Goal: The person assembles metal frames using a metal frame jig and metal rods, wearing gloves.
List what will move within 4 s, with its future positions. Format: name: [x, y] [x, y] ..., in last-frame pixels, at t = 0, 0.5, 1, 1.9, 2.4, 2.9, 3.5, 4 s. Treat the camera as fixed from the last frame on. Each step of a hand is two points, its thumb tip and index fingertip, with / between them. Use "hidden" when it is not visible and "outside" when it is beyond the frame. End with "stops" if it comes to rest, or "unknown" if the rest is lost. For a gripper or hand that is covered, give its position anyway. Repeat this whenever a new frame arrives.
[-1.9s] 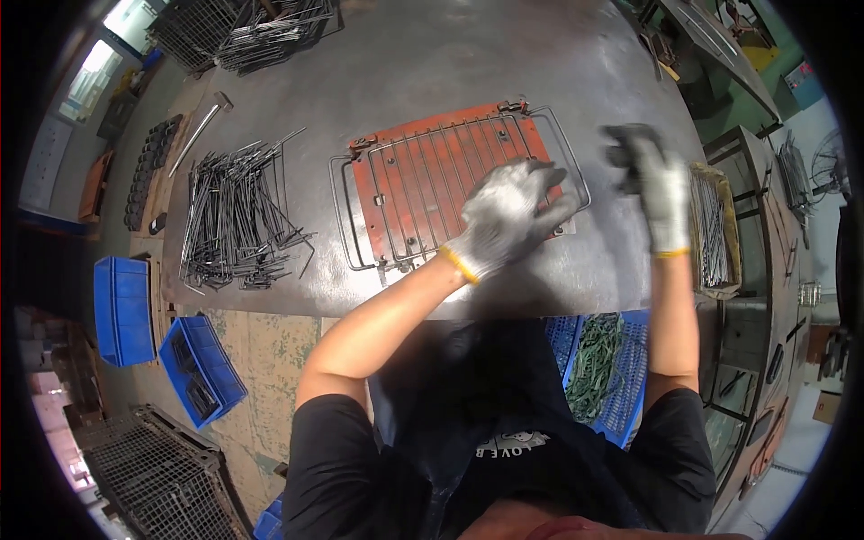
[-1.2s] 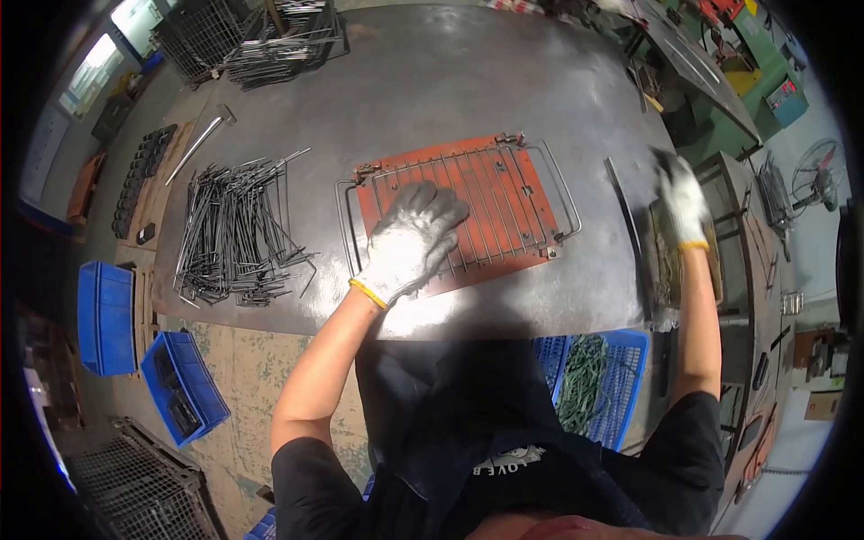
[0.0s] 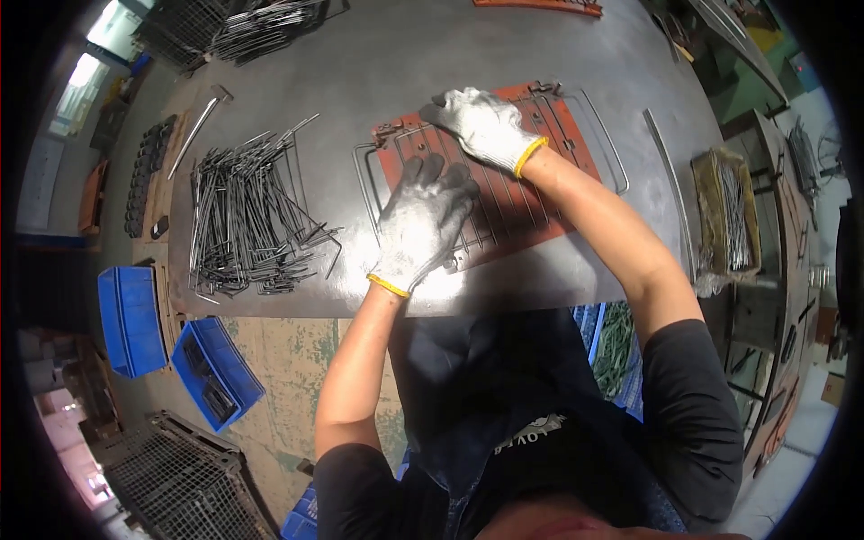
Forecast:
bent metal rod: hidden hidden hidden hidden hidden hidden [353, 198] [574, 190]
left hand: [468, 208]/[471, 193] [437, 211]/[437, 189] [488, 276]/[480, 244] [519, 244]/[511, 212] [506, 298]/[491, 259] [283, 229]/[274, 236] [316, 167]/[334, 170] [587, 183]/[590, 191]
right hand: [444, 120]/[433, 113] [539, 87]/[530, 62] [612, 158]/[609, 153] [617, 171]/[613, 160] [626, 207]/[623, 188] [638, 230]/[636, 213] [634, 221]/[635, 203] [638, 276]/[611, 246]

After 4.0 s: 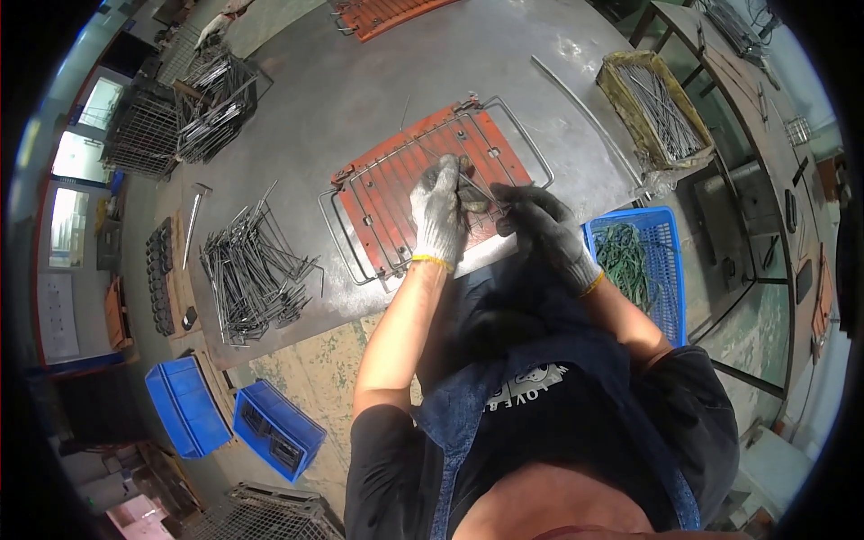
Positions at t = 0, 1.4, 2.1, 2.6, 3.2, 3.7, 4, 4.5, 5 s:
bent metal rod: [452, 170] hidden [494, 164] [494, 164] [494, 164] [494, 164] [494, 164] hidden hidden
bent metal rod: hidden hidden hidden [337, 235] [363, 215] [363, 217] [356, 219] hidden hidden
left hand: [451, 162]/[462, 165] [481, 171]/[470, 151] [249, 282]/[244, 290] [296, 220]/[313, 214] [376, 218]/[366, 210] [379, 229]/[374, 207] [380, 231]/[369, 204] [383, 225]/[374, 203] [382, 222]/[378, 199]
right hand: [516, 212]/[497, 199] [521, 193]/[517, 169] [541, 196]/[536, 175] [458, 252]/[443, 231] [402, 281]/[392, 268] [392, 288]/[391, 278] [389, 288]/[378, 274] [346, 185]/[345, 175] [345, 174]/[337, 155]

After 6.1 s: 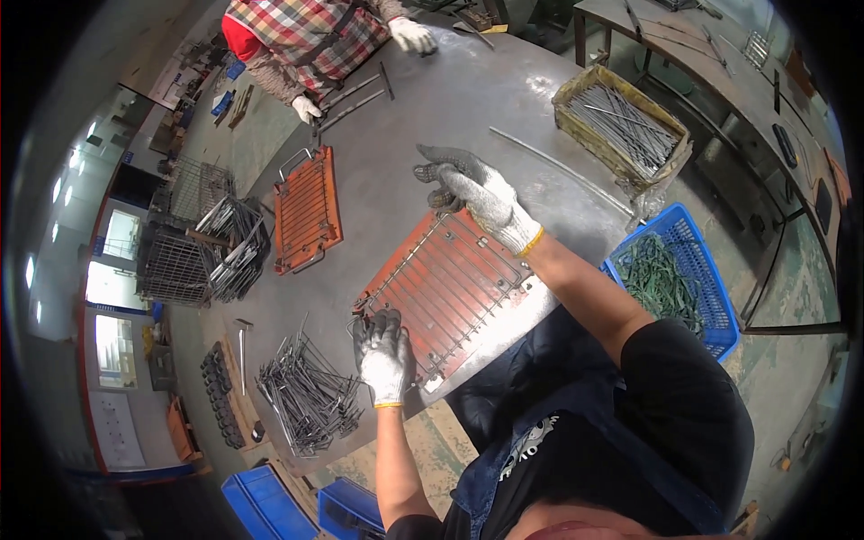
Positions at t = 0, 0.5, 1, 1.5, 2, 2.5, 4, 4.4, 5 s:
left hand: [403, 334]/[395, 317] [404, 329]/[397, 315] [397, 332]/[387, 319] [399, 337]/[393, 321] [397, 341]/[390, 322] [397, 354]/[390, 336] [167, 450]/[176, 428] [150, 446]/[168, 431] [340, 403]/[323, 382]
right hand: [449, 167]/[430, 155] [464, 165]/[441, 153] [454, 175]/[429, 179] [485, 163]/[413, 189] [453, 166]/[398, 184] [419, 160]/[357, 187] unknown

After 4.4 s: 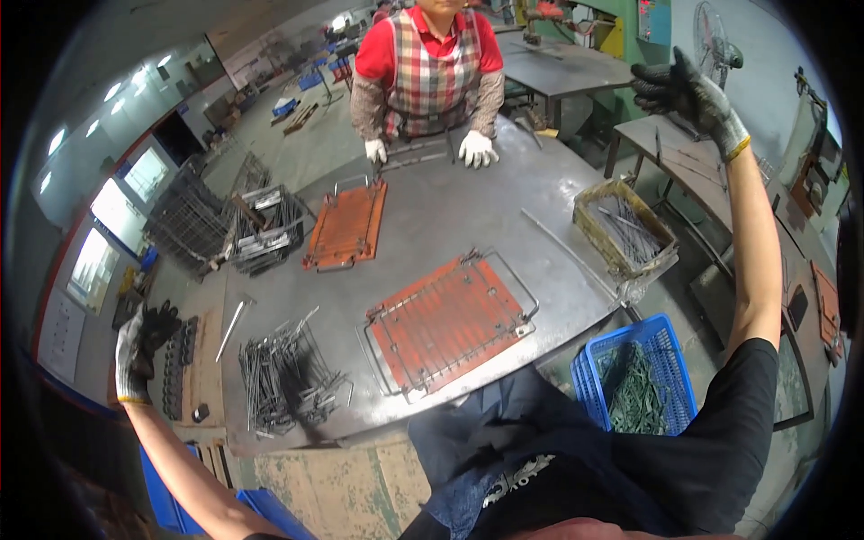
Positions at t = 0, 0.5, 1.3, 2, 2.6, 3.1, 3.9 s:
orange frame jig with metal handles: [447, 324] [447, 324] [450, 318] [465, 254] [449, 142] stops
orange frame jig with metal handles: [347, 225] [347, 225] [347, 225] [347, 225] [347, 225] [366, 238] [444, 323]
long flat metal strip: [572, 254] [572, 254] [562, 266] [594, 254] [521, 273] [517, 277] [534, 240]
left hand: [138, 307]/[162, 309] [333, 364]/[322, 343] [389, 371]/[400, 375] [456, 290]/[473, 296] [328, 256]/[336, 248] [361, 271]/[371, 266] [371, 349]/[384, 351]
right hand: [674, 49]/[631, 68] [567, 239]/[566, 221] [581, 287]/[580, 276] [600, 308]/[604, 291] [562, 295]/[557, 281] [562, 300]/[557, 284] [541, 262]/[539, 250]

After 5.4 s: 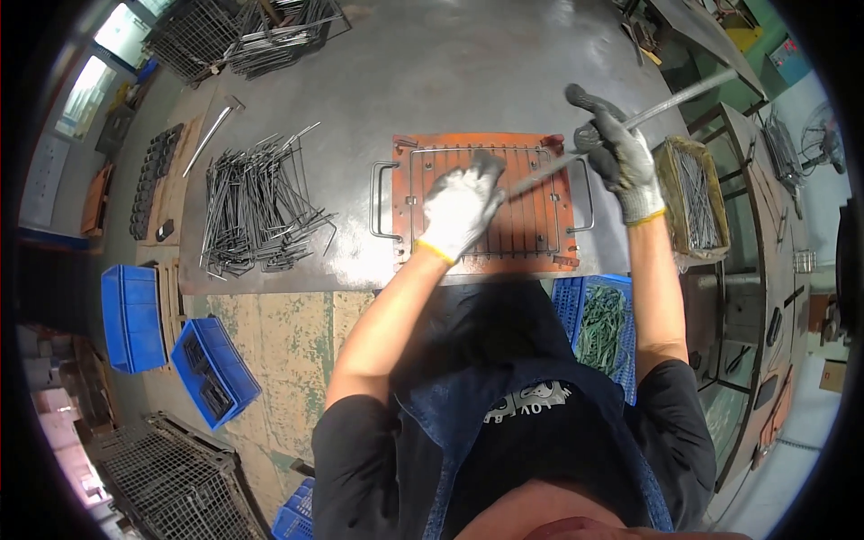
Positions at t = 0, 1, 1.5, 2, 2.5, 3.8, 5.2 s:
long flat metal strip: [614, 131] [533, 63] [621, 152] [608, 157] stops
bundle of straight metal rods: hidden hidden hidden hidden [702, 174] [726, 180] [549, 182]
left hand: [497, 191]/[493, 172] [506, 177]/[494, 157] [521, 152]/[517, 132] [522, 137]/[517, 121] [522, 141]/[516, 126] [551, 271]/[556, 232] [555, 183]/[560, 165]
right hand: [609, 109]/[582, 94] [467, 84]/[468, 104] [632, 167]/[633, 168] [693, 187]/[704, 195] [712, 184]/[711, 185] [716, 181]/[715, 186] [532, 211]/[532, 207]

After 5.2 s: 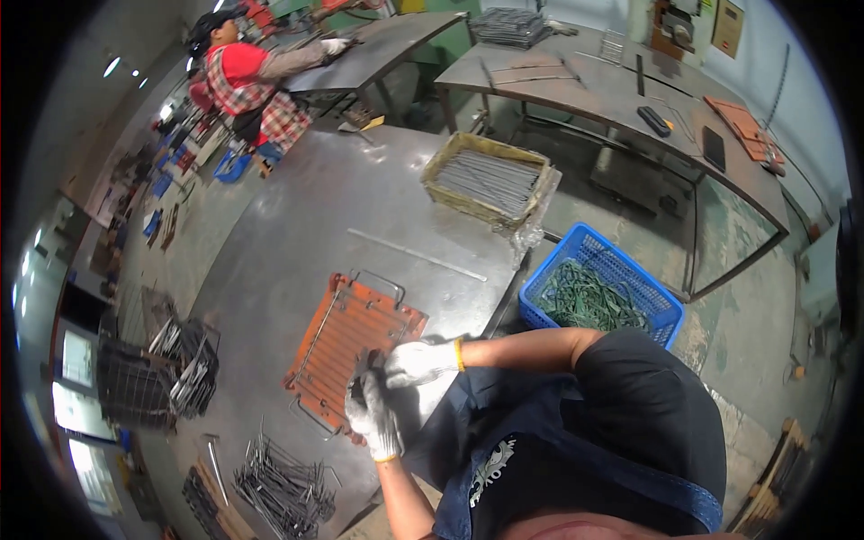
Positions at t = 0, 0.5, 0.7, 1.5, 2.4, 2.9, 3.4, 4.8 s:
bundle of straight metal rods: [375, 367] [383, 402] [379, 396] [347, 341] [363, 337] [355, 349] [346, 364] [338, 372]
left hand: [368, 377]/[365, 357] [392, 403]/[387, 394] [393, 398]/[391, 389] [346, 333]/[357, 328] [359, 316]/[343, 302] [358, 338]/[348, 318] [347, 357]/[335, 337] [328, 358]/[306, 340]
right hand: [389, 388]/[393, 379] [398, 409]/[389, 402] [405, 405]/[398, 396] [368, 359]/[364, 367] [375, 296]/[369, 281] [376, 293]/[375, 284] [378, 293]/[379, 284] [378, 293]/[382, 286]

